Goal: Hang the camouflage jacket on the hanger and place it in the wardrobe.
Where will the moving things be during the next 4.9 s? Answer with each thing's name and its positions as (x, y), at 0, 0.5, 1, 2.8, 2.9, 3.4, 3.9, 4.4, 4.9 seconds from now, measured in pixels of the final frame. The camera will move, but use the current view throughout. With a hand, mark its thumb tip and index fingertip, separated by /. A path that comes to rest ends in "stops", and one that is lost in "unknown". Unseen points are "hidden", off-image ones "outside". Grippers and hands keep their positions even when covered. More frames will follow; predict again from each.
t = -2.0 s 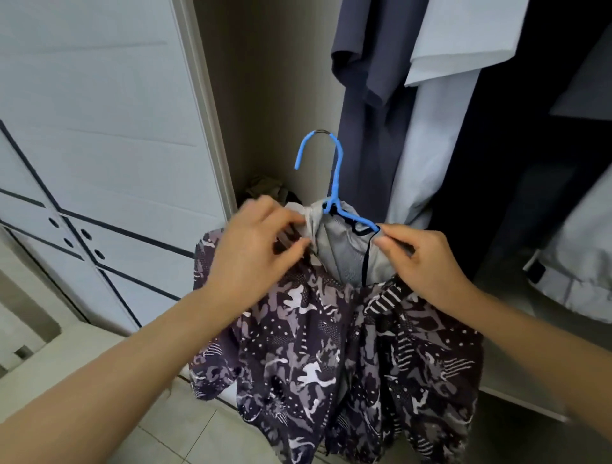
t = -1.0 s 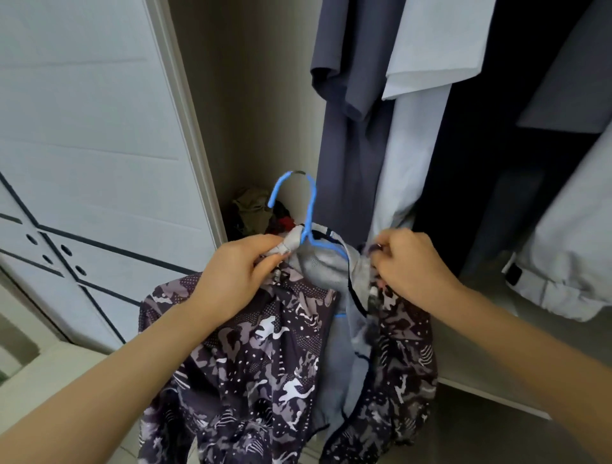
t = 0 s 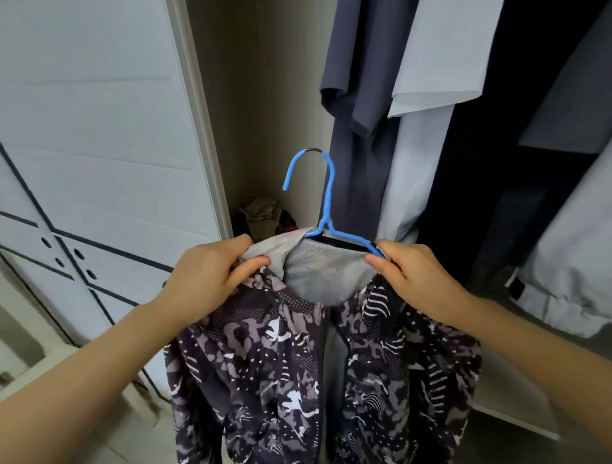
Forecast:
camouflage jacket: (320, 373) (314, 313) (356, 240) (439, 23) (444, 26) (406, 18) (320, 10) (313, 35) (312, 64)
blue hanger: (326, 222) (303, 151) (366, 15) outside outside outside outside outside outside
left hand: (266, 258)/(236, 266) (239, 199)/(215, 214) (278, 83)/(253, 101) outside outside outside outside outside outside
right hand: (364, 256)/(390, 272) (395, 243)/(386, 198) (454, 143)/(437, 146) outside outside outside outside outside outside

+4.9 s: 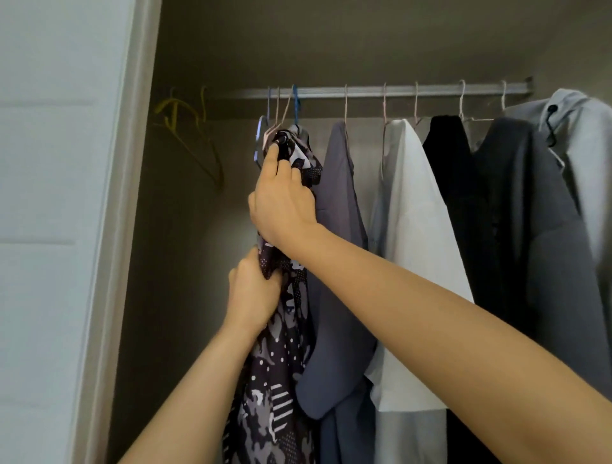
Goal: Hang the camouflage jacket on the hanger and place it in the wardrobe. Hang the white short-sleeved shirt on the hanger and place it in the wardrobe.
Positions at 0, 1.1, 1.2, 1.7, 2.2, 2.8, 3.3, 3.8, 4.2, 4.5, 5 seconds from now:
camouflage jacket: (277, 344) (382, 428) stops
left hand: (272, 271)/(275, 263) outside unknown
right hand: (256, 186)/(278, 141) outside outside unknown

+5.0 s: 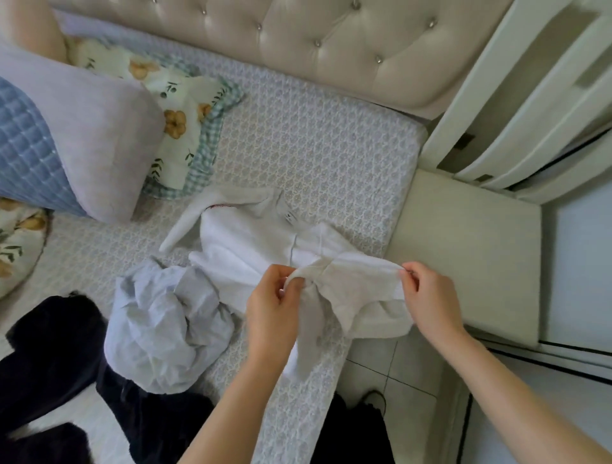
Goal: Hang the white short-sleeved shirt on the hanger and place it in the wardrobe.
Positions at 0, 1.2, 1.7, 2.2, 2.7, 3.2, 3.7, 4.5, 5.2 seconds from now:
white short-sleeved shirt: (292, 258) outside outside outside outside hidden hidden hidden hidden
left hand: (296, 274)/(301, 282) outside outside outside outside unknown
right hand: (402, 269)/(397, 274) (539, 424)/(522, 434) (487, 410)/(474, 407) outside unknown

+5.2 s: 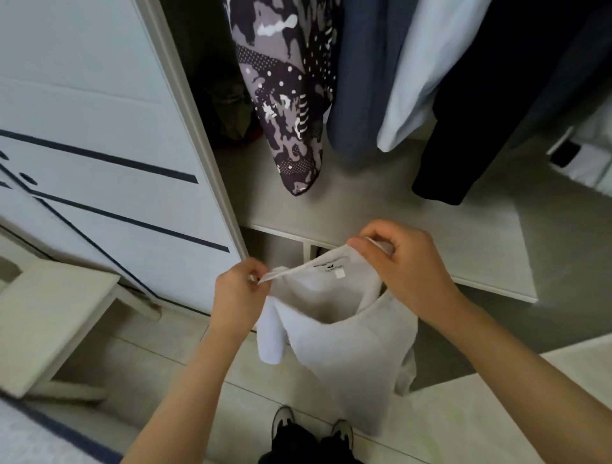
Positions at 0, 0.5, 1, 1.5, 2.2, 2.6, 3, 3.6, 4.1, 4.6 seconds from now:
white short-sleeved shirt: (339, 330) (323, 315) (296, 253) (227, 123) outside outside outside outside outside outside
left hand: (266, 278)/(266, 279) (292, 233)/(281, 256) (219, 127)/(239, 142) outside unknown
right hand: (351, 239)/(360, 251) (390, 214)/(390, 208) (368, 163)/(368, 158) (319, 56)/(360, 53) unknown

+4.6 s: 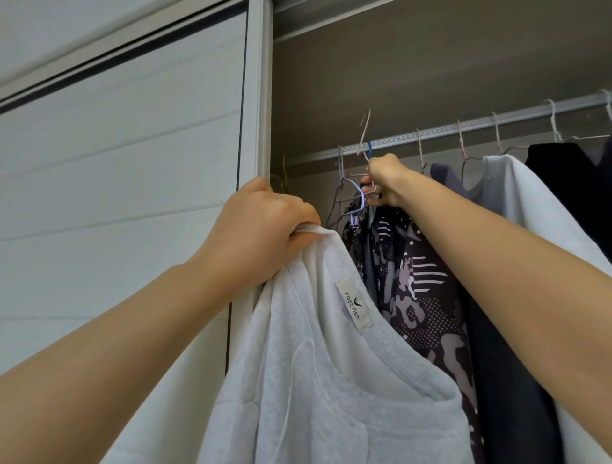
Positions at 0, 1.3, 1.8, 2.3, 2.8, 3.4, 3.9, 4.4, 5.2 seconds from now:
white short-sleeved shirt: (330, 383) outside outside outside outside (309, 463) outside outside hidden
pink wire hanger: (365, 161) (490, 128) (467, 143) (416, 168) (361, 192) (354, 216) (360, 258) (427, 364) hidden
left hand: (319, 226)/(315, 231) (377, 256)/(369, 260) (366, 291)/(341, 299) (346, 296)/(311, 303) (293, 294)/(296, 294) (308, 293)/(306, 296) (305, 291)/(303, 294) (294, 312)/(291, 314) outside
right hand: (373, 167)/(365, 170) (439, 188)/(424, 201) (417, 208)/(417, 200) (394, 230)/(402, 209) (353, 254)/(362, 231) (363, 259)/(372, 239) (368, 291)/(391, 267) (439, 384)/(429, 390) outside

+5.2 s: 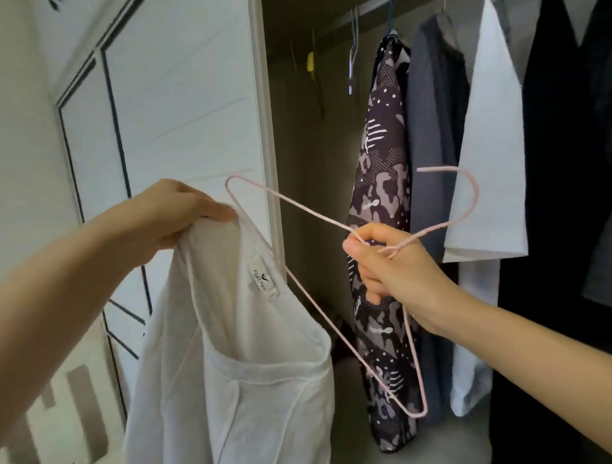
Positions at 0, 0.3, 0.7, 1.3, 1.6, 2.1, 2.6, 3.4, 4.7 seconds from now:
white short-sleeved shirt: (239, 364) (176, 411) (163, 462) outside outside outside outside outside outside
pink wire hanger: (378, 258) (362, 273) (334, 313) (299, 346) (304, 351) (277, 336) (287, 340) (244, 348) (253, 361)
left hand: (235, 214)/(230, 219) (195, 248)/(188, 258) (182, 314)/(170, 314) (260, 330)/(264, 334) (264, 344)/(259, 352) (243, 341)/(222, 363) (254, 349)/(235, 369) (215, 359)/(202, 377) (221, 375)/(210, 399)
right hand: (345, 239)/(345, 253) (331, 248)/(322, 267) (294, 304)/(298, 329) (273, 330)/(267, 347) (274, 336)/(269, 357) (278, 397)/(263, 382) (250, 408)/(253, 382) outside (304, 392)/(307, 355)

